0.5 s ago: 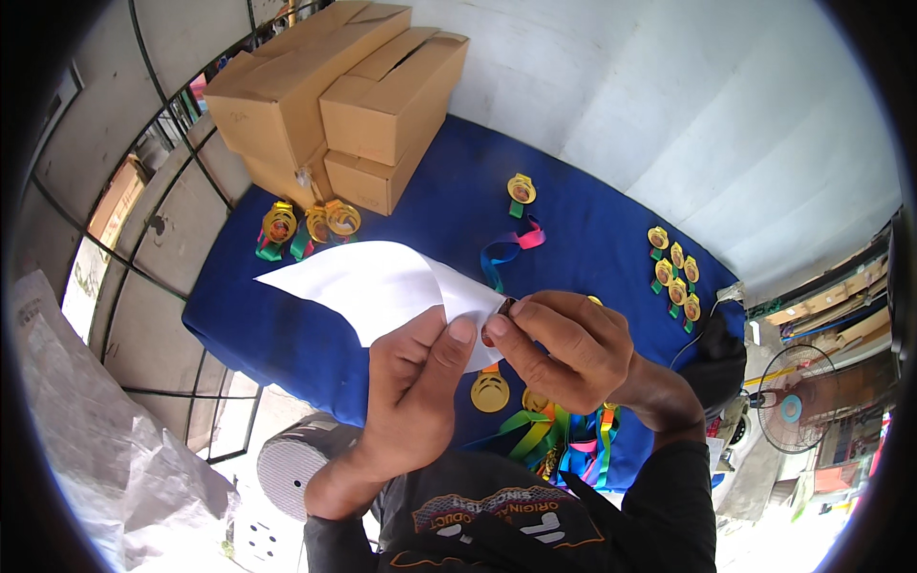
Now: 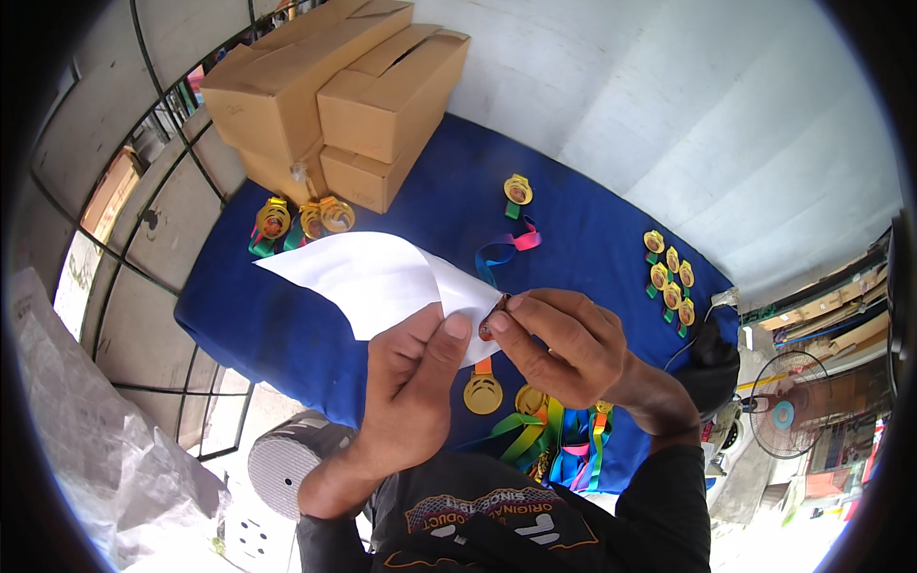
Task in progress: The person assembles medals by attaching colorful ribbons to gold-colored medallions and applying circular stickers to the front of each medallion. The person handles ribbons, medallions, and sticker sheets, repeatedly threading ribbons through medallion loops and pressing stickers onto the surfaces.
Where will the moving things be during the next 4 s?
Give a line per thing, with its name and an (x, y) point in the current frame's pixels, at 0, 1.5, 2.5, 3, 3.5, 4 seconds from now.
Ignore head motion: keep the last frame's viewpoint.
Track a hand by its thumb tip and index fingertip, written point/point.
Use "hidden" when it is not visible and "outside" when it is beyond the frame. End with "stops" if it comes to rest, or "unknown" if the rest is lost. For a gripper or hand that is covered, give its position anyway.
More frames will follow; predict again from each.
white sheet of round stickers: (387, 284) (416, 344) (441, 332) (441, 328) stops
left hand: (468, 319)/(495, 309) (459, 350)/(444, 296) (475, 349)/(478, 293) (477, 342)/(480, 292) (477, 343)/(483, 293) (475, 338)/(476, 289)
right hand: (499, 321)/(496, 315) (485, 326)/(490, 308) (484, 333)/(499, 315) (480, 331)/(498, 314) (482, 327)/(493, 314) (493, 322)/(500, 308)

